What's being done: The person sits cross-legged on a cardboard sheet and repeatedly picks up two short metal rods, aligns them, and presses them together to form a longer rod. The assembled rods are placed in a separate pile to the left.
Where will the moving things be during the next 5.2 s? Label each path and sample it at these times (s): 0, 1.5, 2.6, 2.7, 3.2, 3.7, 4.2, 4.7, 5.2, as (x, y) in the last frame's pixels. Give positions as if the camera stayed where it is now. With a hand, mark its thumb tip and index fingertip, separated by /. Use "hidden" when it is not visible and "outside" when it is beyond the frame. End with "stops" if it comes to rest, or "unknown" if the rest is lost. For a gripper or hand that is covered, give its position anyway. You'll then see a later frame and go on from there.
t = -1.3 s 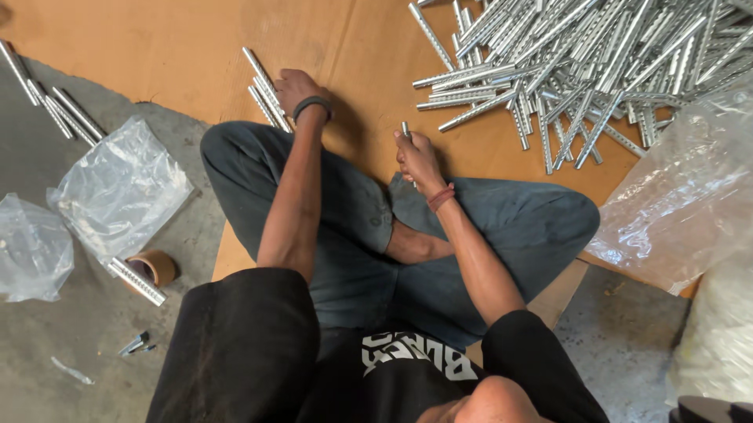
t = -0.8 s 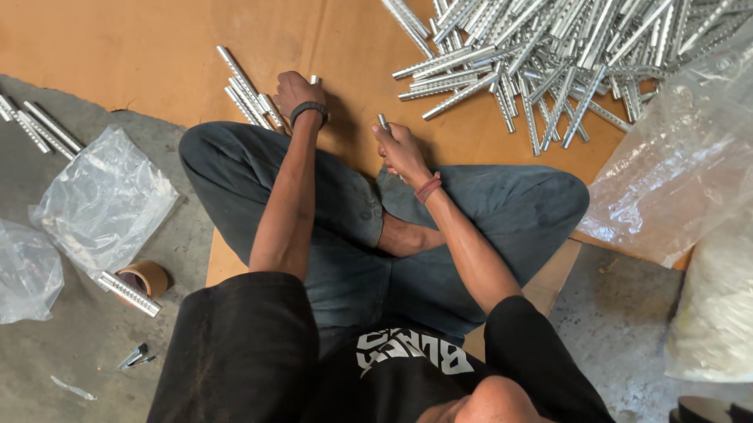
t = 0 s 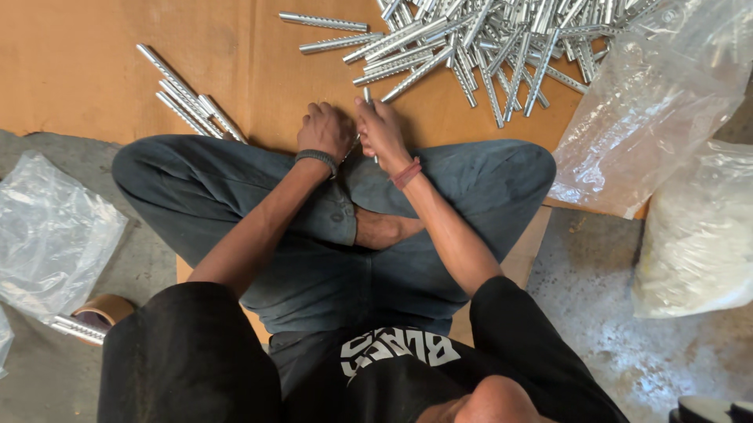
small metal pin tool: (369, 109) (350, 125) (349, 118) (347, 117) (343, 120) (349, 125) (355, 139) (367, 112) (356, 108)
perforated metal rod: (351, 143) (337, 7) hidden hidden hidden hidden hidden hidden hidden
perforated metal rod: (224, 120) (224, 120) (231, 106) (237, 84) (304, 74) (308, 71) (318, 71) outside hidden
left hand: (350, 123)/(328, 113) (343, 2)/outside (222, 85)/(212, 100) (240, 76)/(228, 79) (280, 40)/(285, 40) (284, 36)/(295, 35) (297, 41)/(310, 39) outside outside
right hand: (358, 100)/(366, 117) (342, 126)/(352, 136) (335, 116)/(345, 128) (336, 118)/(345, 130) (333, 121)/(344, 133) (340, 124)/(350, 137) (344, 124)/(347, 136) (360, 113)/(368, 121) (345, 109)/(355, 122)

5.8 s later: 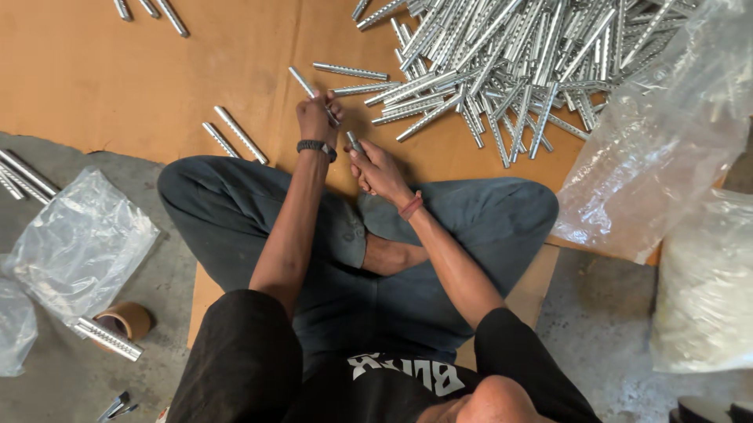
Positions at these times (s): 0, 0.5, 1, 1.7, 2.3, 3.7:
small metal pin tool: (356, 147) (362, 147) (371, 153) (365, 153) (359, 150) (372, 144)
perforated metal rod: (314, 96) (336, 98) (374, 17) hidden hidden hidden
perforated metal rod: (240, 134) (240, 134) (240, 134) (242, 133) (331, 102) hidden
left hand: (319, 90)/(324, 97) (343, 100)/(343, 104) (389, 44)/(387, 41) (244, 119)/(227, 124) (325, 89)/(330, 93) (202, 150)/(196, 164)
right hand: (354, 152)/(349, 154) (361, 151)/(359, 156) (378, 148)/(370, 162) (363, 142)/(356, 155) (357, 152)/(358, 165) (369, 145)/(368, 159)

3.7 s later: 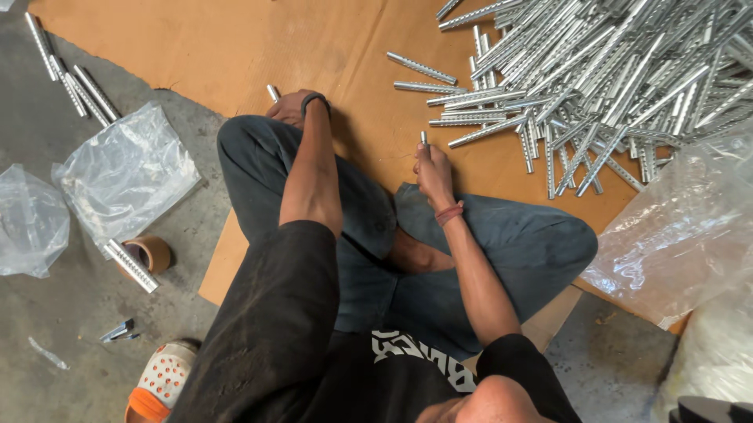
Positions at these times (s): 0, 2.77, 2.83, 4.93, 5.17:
large bunch of metal rods: hidden outside outside (269, 78) (269, 78)
left hand: (261, 112)/(253, 124) outside outside unknown

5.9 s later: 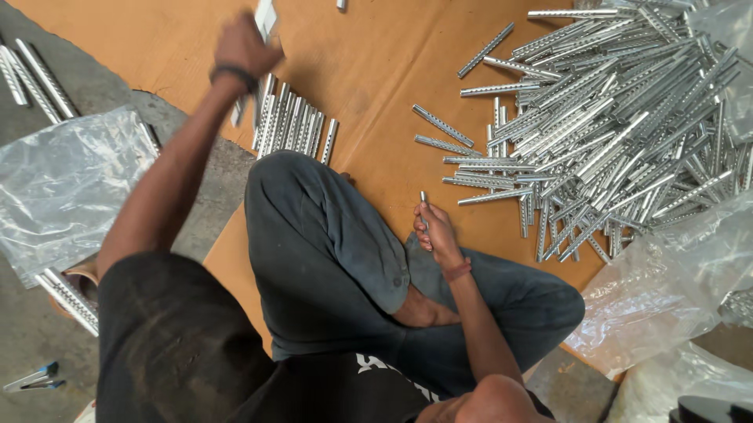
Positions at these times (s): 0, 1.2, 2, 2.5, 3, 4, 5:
small metal pin tool: (424, 211) (435, 207) (438, 206) (433, 214) (434, 214) (429, 212) (435, 208)
few perforated metal rods: (149, 139) (149, 139) (149, 139) (149, 139) (142, 137) (208, 207) hidden
right hand: (424, 204)/(418, 215) (436, 203)/(428, 213) (441, 200)/(432, 211) (435, 201)/(426, 212) (436, 201)/(428, 213) (431, 203)/(422, 214) (435, 214)/(424, 221)

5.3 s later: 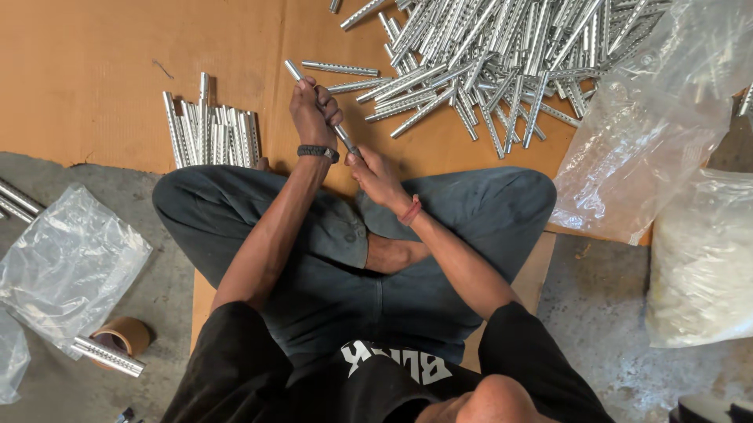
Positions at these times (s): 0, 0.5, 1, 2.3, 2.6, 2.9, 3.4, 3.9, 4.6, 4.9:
small metal pin tool: (355, 154) (358, 156) (355, 148) (339, 154) (340, 160) (345, 164) (350, 169) (357, 160) (352, 149) (354, 152)
perforated metal rod: (319, 106) (336, 75) hidden hidden hidden hidden hidden hidden hidden hidden
perforated metal rod: hidden hidden hidden (290, 133) (295, 129) (305, 130) (309, 115) hidden hidden hidden
perforated metal rod: hidden hidden hidden (322, 96) (322, 96) (322, 96) (322, 96) (322, 96) (328, 117) (323, 114)
left hand: (300, 80)/(313, 84) (339, 56)/(340, 60) outside (256, 71)/(275, 85) (241, 79)/(265, 93) (254, 83)/(279, 97) (265, 55)/(289, 76) (391, 10)/(383, 8) (304, 87)/(311, 88) (302, 91)/(308, 90)
right hand: (350, 155)/(348, 165) (352, 159)/(360, 172) (353, 151)/(359, 165) (336, 161)/(342, 175) (338, 166)/(346, 178) (342, 166)/(353, 171) (352, 162)/(351, 180) (356, 158)/(356, 171) (351, 154)/(353, 169) (351, 154)/(355, 168)

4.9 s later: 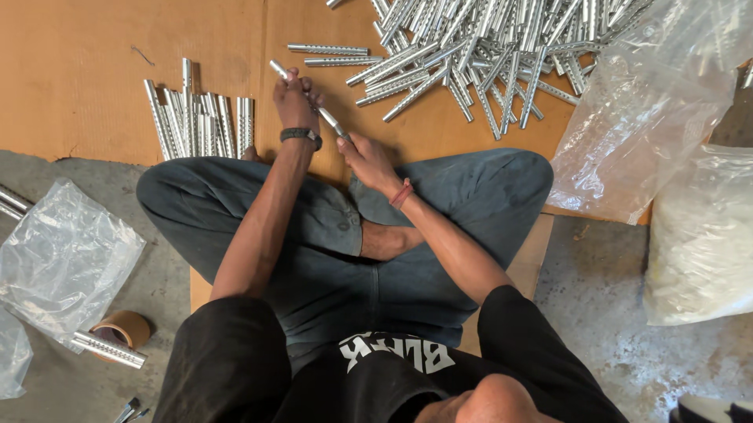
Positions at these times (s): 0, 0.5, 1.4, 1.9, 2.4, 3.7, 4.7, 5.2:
small metal pin tool: (345, 136) (349, 134) (368, 144) (357, 131) (347, 135) (350, 146) stops
perforated metal rod: (305, 95) (308, 74) (358, 81) hidden hidden hidden hidden hidden
left hand: (289, 73)/(295, 73) (272, 51)/(290, 47) (343, 117)/(354, 111) (428, 22)/(430, 20) (269, 63)/(257, 51) (276, 68)/(289, 64) unknown
right hand: (342, 138)/(347, 152) (347, 137)/(353, 152) (364, 132)/(362, 150) (355, 132)/(366, 141) (344, 138)/(355, 146) (343, 144)/(351, 154) (352, 139)/(350, 149) (350, 132)/(349, 149)

